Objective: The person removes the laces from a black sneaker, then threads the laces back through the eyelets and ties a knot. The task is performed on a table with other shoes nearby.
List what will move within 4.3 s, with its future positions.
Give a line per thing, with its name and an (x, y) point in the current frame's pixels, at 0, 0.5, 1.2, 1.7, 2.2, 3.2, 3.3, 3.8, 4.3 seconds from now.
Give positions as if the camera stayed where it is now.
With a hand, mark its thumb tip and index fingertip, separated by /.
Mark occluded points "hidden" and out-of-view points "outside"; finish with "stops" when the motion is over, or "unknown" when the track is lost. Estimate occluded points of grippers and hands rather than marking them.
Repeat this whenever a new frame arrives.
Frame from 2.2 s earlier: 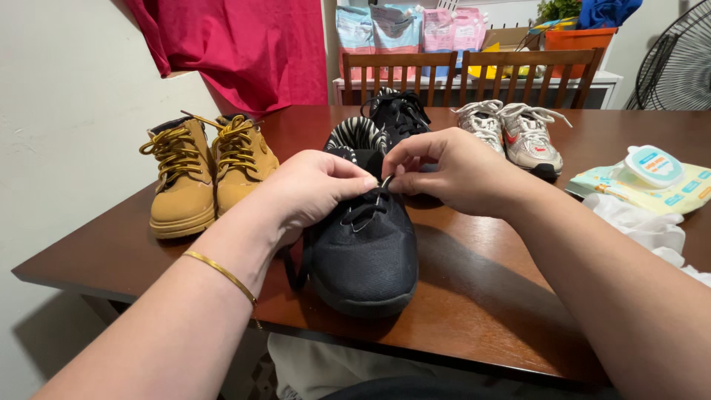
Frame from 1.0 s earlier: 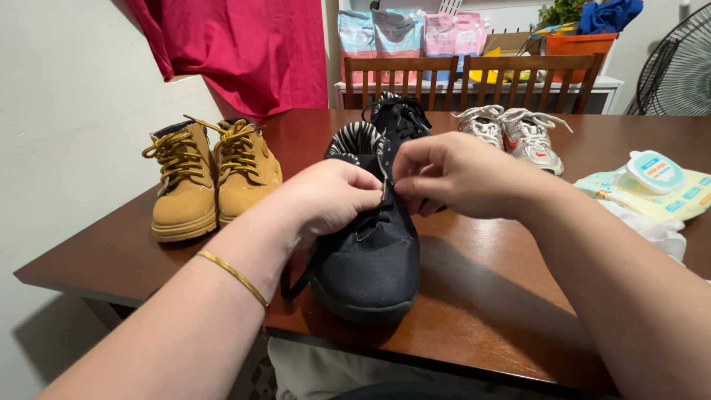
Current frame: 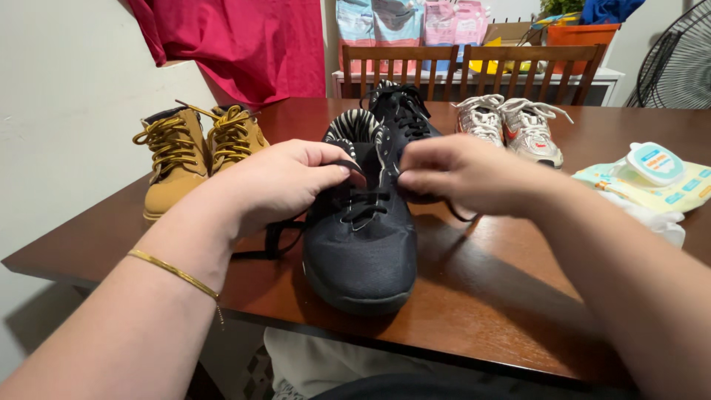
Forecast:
black sneaker with striped lining: (359, 217) (360, 218) (361, 217) (358, 220) (361, 220) (368, 221) (368, 221) (368, 221) (403, 216)
black flat shoelace: (364, 203) (390, 188) (410, 177) (367, 209) (361, 205) (374, 165) (379, 155) (367, 81) (460, 145)
left hand: (348, 177)/(366, 187) (344, 172)/(351, 176) (350, 220)/(347, 195) (327, 216)/(319, 220) (322, 180)/(318, 191) (290, 139)/(296, 124) (298, 141)/(302, 126) (309, 149)/(309, 138) (283, 125)/(281, 120)
right hand: (400, 183)/(408, 190) (559, 148)/(577, 149) (475, 144)/(481, 145) (462, 171)/(464, 164) (410, 179)/(387, 187) (371, 91)/(343, 95) (385, 75)/(350, 74) (527, 4)/(500, 28) (619, 2)/(592, 15)

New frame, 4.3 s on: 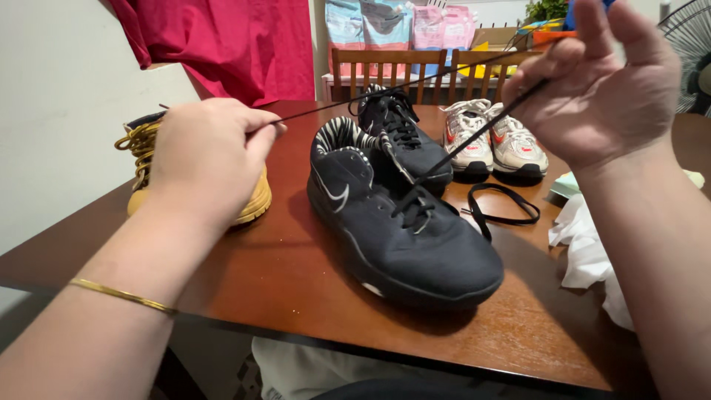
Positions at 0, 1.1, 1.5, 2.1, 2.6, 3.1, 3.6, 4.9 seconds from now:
black sneaker with striped lining: (398, 220) (409, 224) (409, 224) (409, 224) (412, 224) (411, 228) (387, 228) (383, 225)
black flat shoelace: (455, 150) (410, 187) (416, 165) (422, 184) (427, 193) (409, 208) (380, 207) (379, 214)
left hand: (276, 128)/(274, 122) (354, 136)/(359, 134) (365, 129)/(367, 120) (383, 138)/(387, 135) (367, 184)/(390, 182) (370, 211)/(374, 193) (346, 193)/(351, 181) (353, 204)/(345, 200)
right hand: (612, 9)/(586, 22) (375, 119)/(364, 145) (451, 90)/(453, 102) (418, 128)/(405, 141) (416, 159)/(409, 166) (405, 190)/(398, 188) (382, 202)/(376, 199) (367, 203)/(360, 201)

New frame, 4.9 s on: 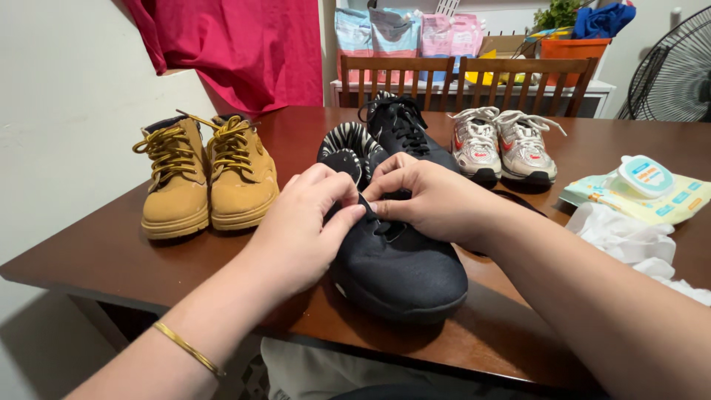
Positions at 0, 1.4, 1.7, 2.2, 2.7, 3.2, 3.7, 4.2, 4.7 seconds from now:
black sneaker with striped lining: (389, 233) (377, 232) (378, 232) (377, 233) (366, 237) stops
black flat shoelace: (384, 222) (326, 198) (373, 217) (340, 203) (324, 202) (376, 196) (305, 141) (293, 180) (268, 185)
left hand: (360, 212)/(352, 208) (176, 104)/(173, 112) (180, 121)/(160, 123) (302, 164)/(293, 173) (268, 143)/(267, 170) (364, 147)/(365, 140) (245, 98)/(255, 102) (163, 151)/(171, 152) (171, 63)/(202, 86)
right hand: (373, 211)/(366, 209) (424, 189)/(380, 192) (421, 193)/(381, 190) (426, 189)/(383, 195) (405, 193)/(398, 169) (401, 121)/(388, 113) (421, 102)/(404, 100) (461, 127)/(441, 128) (363, 124)/(345, 119)

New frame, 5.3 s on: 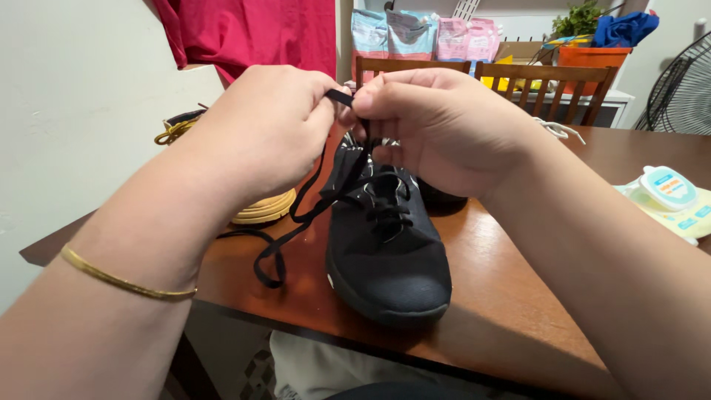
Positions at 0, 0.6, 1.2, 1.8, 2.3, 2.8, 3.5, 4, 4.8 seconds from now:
black flat shoelace: (328, 189) (330, 203) (361, 196) (341, 211) (341, 194) (334, 234) (368, 249) stops
left hand: (325, 101)/(329, 112) (328, 129)/(311, 151) (344, 137)/(347, 154) (299, 139)/(287, 155) (295, 185)/(278, 203) (341, 188)/(314, 227) (369, 136)/(373, 127) (355, 128)/(359, 129) (374, 201)/(344, 198)
right hand: (366, 98)/(363, 106) (473, 88)/(447, 43) (394, 135)/(377, 142) (449, 113)/(431, 141) (565, 41)/(523, 64) (480, 90)/(454, 90) (389, 167)/(382, 150) (375, 149)/(370, 148) (390, 200)/(382, 192)

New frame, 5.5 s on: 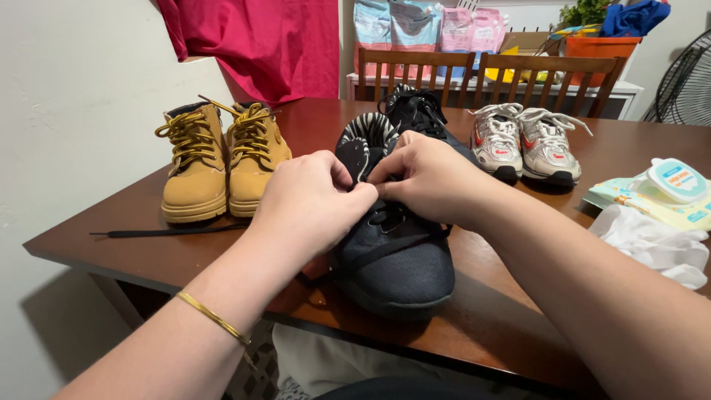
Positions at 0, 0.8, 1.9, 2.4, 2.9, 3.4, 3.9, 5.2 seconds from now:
black flat shoelace: (378, 247) (372, 253) (340, 216) (324, 173) (382, 206) (330, 177) (376, 209) (340, 214)
left hand: (365, 189)/(341, 187) (346, 163)/(337, 164) (329, 154)/(319, 154) (121, 95)/(110, 110) (368, 186)/(350, 184) (259, 123)/(251, 132) (343, 186)/(342, 172) (353, 188)/(331, 202)
right hand: (379, 195)/(371, 188) (373, 188)/(367, 183) (419, 173)/(408, 184) (422, 168)/(412, 184) (418, 174)/(405, 186) (417, 170)/(409, 184) (417, 169)/(393, 172) (437, 148)/(420, 141)

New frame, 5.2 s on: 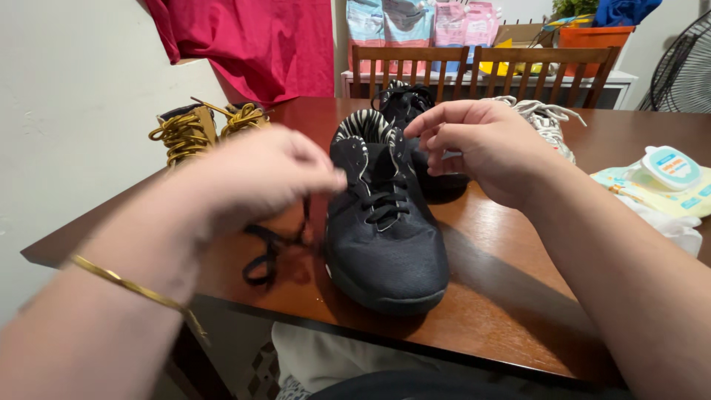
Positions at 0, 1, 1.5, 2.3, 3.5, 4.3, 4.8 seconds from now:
black flat shoelace: (333, 211) (421, 135) (332, 131) (345, 175) (381, 196) (386, 199) (391, 188)
left hand: (346, 184)/(324, 200) (393, 132)/(403, 148) (226, 18)/(248, 41) (364, 98)/(370, 103) (376, 172)/(375, 169) (396, 174)/(401, 175) (389, 159)/(383, 172)
right hand: (428, 142)/(411, 135) (562, 52)/(545, 65) (495, 86)/(484, 97) (423, 128)/(413, 125) (408, 171)/(399, 164) (423, 157)/(414, 150) (477, 135)/(483, 130)

